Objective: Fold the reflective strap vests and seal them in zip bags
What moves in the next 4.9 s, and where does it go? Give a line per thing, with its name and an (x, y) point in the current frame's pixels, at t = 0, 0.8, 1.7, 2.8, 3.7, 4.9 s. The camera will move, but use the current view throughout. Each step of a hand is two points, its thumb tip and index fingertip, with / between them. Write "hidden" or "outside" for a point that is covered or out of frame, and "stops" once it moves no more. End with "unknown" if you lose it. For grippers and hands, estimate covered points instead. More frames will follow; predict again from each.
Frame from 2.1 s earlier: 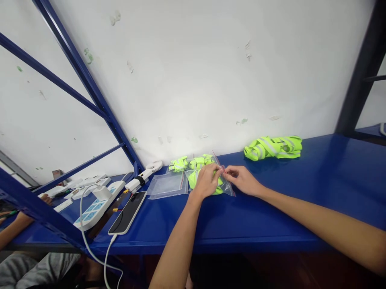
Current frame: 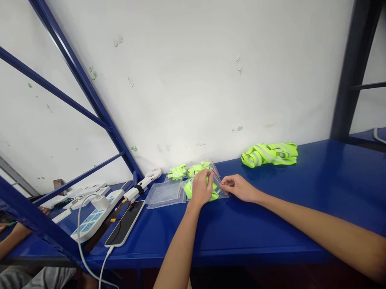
zip bag packed with a neon vest: (205, 188) (205, 188) (208, 181) (198, 170) stops
neon reflective strap vest: (256, 156) (256, 156) (256, 156) (237, 167) (226, 202) (235, 225)
left hand: (213, 175)/(214, 177) (212, 174)/(213, 176) (198, 175)/(199, 170) (210, 182)/(214, 179) (212, 183)/(209, 175) (209, 177)/(210, 172)
right hand: (220, 187)/(222, 191) (222, 190)/(221, 187) (217, 171)/(217, 175) (238, 151)/(235, 148) (227, 172)/(226, 170) (224, 172)/(219, 168)

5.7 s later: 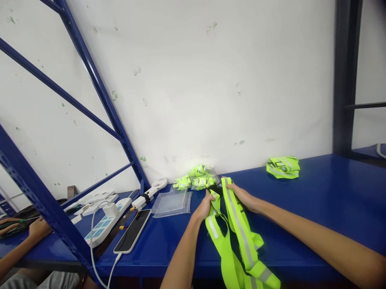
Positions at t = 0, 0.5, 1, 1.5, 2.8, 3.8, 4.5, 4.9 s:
neon reflective strap vest: (237, 238) (237, 237) (235, 236) (233, 236) (242, 220) (231, 209) (228, 205) (224, 199)
left hand: (214, 197)/(215, 187) (214, 188)/(218, 185) unknown
right hand: (226, 186)/(220, 190) (225, 186)/(220, 184) (223, 190)/(218, 182) (228, 185)/(223, 184) (225, 193)/(220, 181) (226, 191)/(226, 184) (229, 185)/(222, 178) (228, 180)/(220, 184)

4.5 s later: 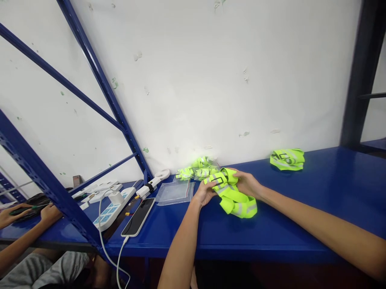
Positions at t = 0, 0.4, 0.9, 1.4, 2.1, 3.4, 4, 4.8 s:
neon reflective strap vest: (232, 193) (228, 189) (227, 189) (225, 181) (224, 184) (227, 188) (225, 190) (228, 177)
clear zip bag: (175, 192) (175, 192) (175, 192) (175, 192) (175, 192) (175, 192) (175, 190) (200, 178)
left hand: (217, 184)/(219, 177) (219, 191)/(218, 175) (217, 189)/(220, 179) (217, 178)/(215, 173) (219, 179)/(211, 171) (207, 179)/(209, 179) (185, 179)/(189, 185) (218, 189)/(222, 174)
right hand: (233, 175)/(226, 168) (231, 170)/(223, 175) (228, 181)/(225, 175) (230, 185)/(225, 165) (228, 189)/(221, 175) (228, 188)/(225, 180) (228, 190)/(225, 183) (228, 175)/(227, 172)

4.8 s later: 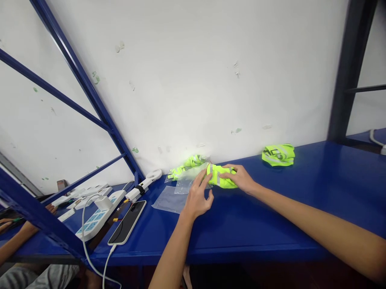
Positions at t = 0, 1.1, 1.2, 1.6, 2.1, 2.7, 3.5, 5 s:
neon reflective strap vest: (221, 177) (216, 188) (218, 186) (217, 185) (210, 186) (194, 186) (206, 209) (211, 202)
clear zip bag: (190, 180) (191, 188) (193, 189) (194, 185) (198, 188) (197, 189) (207, 209) (211, 201)
left hand: (210, 190)/(214, 174) (219, 198)/(213, 176) (220, 199)/(213, 175) (208, 192)/(213, 176) (216, 193)/(211, 174) (215, 190)/(220, 177) (205, 177)/(208, 188) (209, 172)/(208, 185)
right hand: (220, 175)/(219, 171) (220, 193)/(214, 183) (217, 190)/(217, 174) (219, 191)/(218, 177) (215, 192)/(215, 184) (214, 195)/(210, 194) (217, 188)/(220, 193) (218, 181)/(219, 183)

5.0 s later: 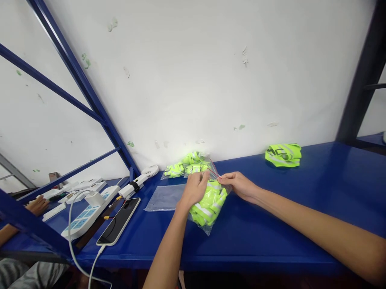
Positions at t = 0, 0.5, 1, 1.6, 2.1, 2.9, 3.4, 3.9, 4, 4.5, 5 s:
left hand: (208, 171)/(206, 184) (205, 170)/(209, 178) (205, 172)/(207, 176) (206, 172)/(208, 177) (206, 172)/(209, 177) (213, 175)/(215, 181) (212, 174)/(215, 181) (205, 171)/(208, 178) (204, 171)/(208, 177) (201, 170)/(206, 176) (211, 172)/(214, 180)
right hand: (217, 181)/(218, 183) (215, 180)/(223, 191) (215, 181)/(216, 185) (215, 181)/(217, 185) (216, 182)/(218, 186) (217, 179)/(218, 185) (217, 181)/(224, 188) (218, 182)/(224, 189) (220, 181)/(227, 189) (221, 181)/(225, 187) (217, 180)/(222, 188)

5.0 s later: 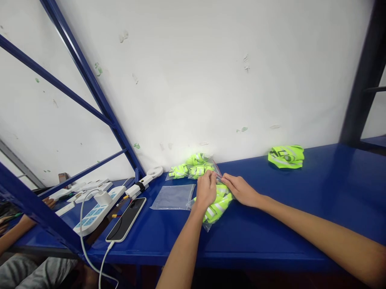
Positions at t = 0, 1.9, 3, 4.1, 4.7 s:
neon reflective strap vest: (218, 203) (231, 162) stops
neon reflective strap vest: (286, 157) (264, 146) (239, 222) (242, 226) (246, 227)
clear zip bag: (217, 203) (233, 162) stops
left hand: (215, 172)/(218, 180) (241, 181)/(240, 179) (227, 181)/(230, 179) (216, 175)/(219, 175) (228, 184)/(228, 176)
right hand: (222, 180)/(226, 188) (268, 155)/(275, 141) (242, 165)/(235, 164) (233, 179)/(227, 183) (233, 181)/(230, 164)

